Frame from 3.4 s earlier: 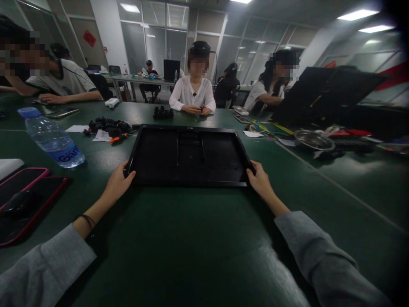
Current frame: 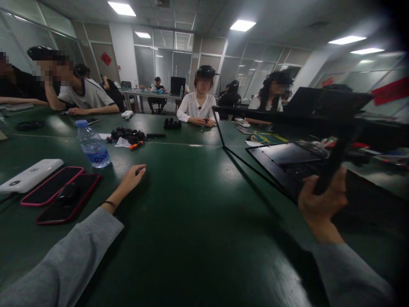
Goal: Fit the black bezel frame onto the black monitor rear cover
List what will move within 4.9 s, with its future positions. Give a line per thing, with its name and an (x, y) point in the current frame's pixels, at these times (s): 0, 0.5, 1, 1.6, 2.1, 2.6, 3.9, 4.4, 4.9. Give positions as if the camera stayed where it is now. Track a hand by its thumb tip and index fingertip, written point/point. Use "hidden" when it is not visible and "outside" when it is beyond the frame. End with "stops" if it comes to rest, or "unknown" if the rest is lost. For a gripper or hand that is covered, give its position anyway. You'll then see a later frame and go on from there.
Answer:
black bezel frame: (268, 147) (200, 150) (201, 148) (196, 165) (196, 169) (197, 169) (197, 169) (197, 170) (203, 145)
left hand: (145, 169)/(146, 166) (143, 162)/(141, 158) (148, 163)/(143, 160) (148, 170)/(145, 172) (148, 173)/(145, 173) (148, 172)/(146, 172) (149, 173)/(146, 173) (148, 173)/(145, 172) (146, 165)/(140, 156)
right hand: (309, 181)/(344, 168) (265, 162)/(272, 155) (248, 168)/(250, 163) (246, 176)/(247, 173) (245, 178)/(245, 176) (247, 179)/(246, 175) (248, 179)/(246, 175) (248, 179)/(247, 176) (260, 170)/(265, 160)

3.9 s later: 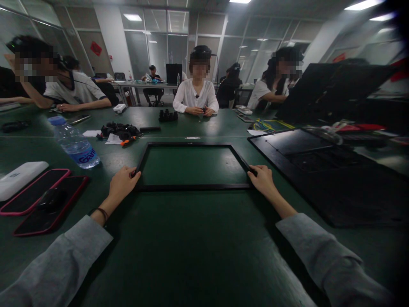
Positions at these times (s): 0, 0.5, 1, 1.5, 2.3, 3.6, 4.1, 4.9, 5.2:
black bezel frame: (193, 165) (193, 165) (196, 138) (197, 138) (193, 159) (197, 149) (196, 140) (194, 139) (197, 145)
black monitor rear cover: (311, 162) (311, 162) (311, 162) (311, 162) (311, 162) hidden hidden (196, 154) (198, 154)
left hand: (139, 172)/(137, 171) (139, 172)/(137, 170) (134, 164)/(128, 155) (137, 167)/(134, 155) (147, 171)/(148, 168) (154, 176)/(150, 173) (150, 172)/(147, 169) (148, 173)/(144, 169) (155, 173)/(151, 169)
right hand: (249, 172)/(247, 167) (249, 172)/(248, 168) (263, 162)/(268, 151) (253, 165)/(255, 158) (251, 165)/(252, 164) unknown

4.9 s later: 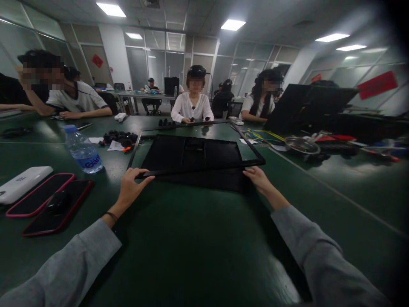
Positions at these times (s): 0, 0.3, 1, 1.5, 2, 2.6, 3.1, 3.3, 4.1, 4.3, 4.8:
black bezel frame: (194, 147) (196, 152) (197, 158) (197, 160) (197, 160) (193, 161) stops
left hand: (153, 176)/(148, 173) (159, 177)/(154, 173) (164, 183)/(164, 179) (164, 183)/(163, 178) (146, 169)/(146, 163) (148, 169)/(141, 164) stops
right hand: (244, 169)/(245, 164) (253, 160)/(248, 162) (246, 169)/(246, 163) (245, 171)/(246, 165) stops

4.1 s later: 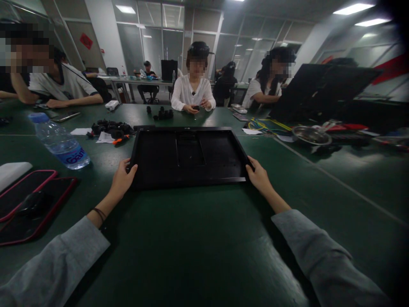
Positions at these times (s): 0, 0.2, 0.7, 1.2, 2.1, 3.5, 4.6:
left hand: (136, 165)/(132, 159) (136, 166)/(132, 159) (136, 165)/(132, 159) (136, 165)/(132, 159) (137, 166)/(132, 159) (138, 166)/(132, 159) (144, 169)/(130, 159)

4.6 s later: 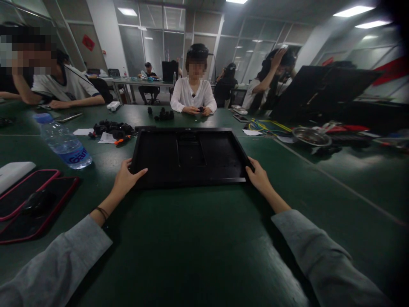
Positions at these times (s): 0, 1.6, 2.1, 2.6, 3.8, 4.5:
black bezel frame: (190, 156) hidden (310, 164) (291, 136) (193, 147) (193, 144)
black monitor rear cover: (190, 157) hidden (308, 162) stops
left hand: (146, 169)/(132, 159) (134, 168)/(127, 159) (135, 168)/(129, 160) (134, 167)/(128, 159) (134, 162)/(131, 171) (129, 159)/(127, 169)

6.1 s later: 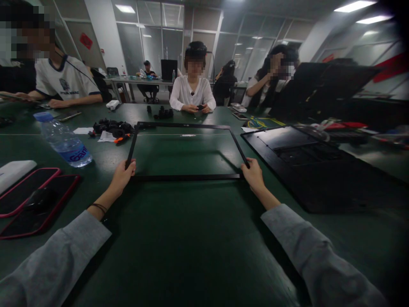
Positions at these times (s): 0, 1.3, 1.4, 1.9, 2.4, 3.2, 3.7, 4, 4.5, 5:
left hand: (138, 162)/(136, 160) (135, 168)/(135, 164) (135, 168)/(134, 164) (135, 168)/(135, 161) (136, 161)/(137, 168) (126, 157)/(132, 171) (118, 157)/(130, 173) (123, 162)/(132, 173) (124, 162)/(134, 173) (125, 163)/(136, 172)

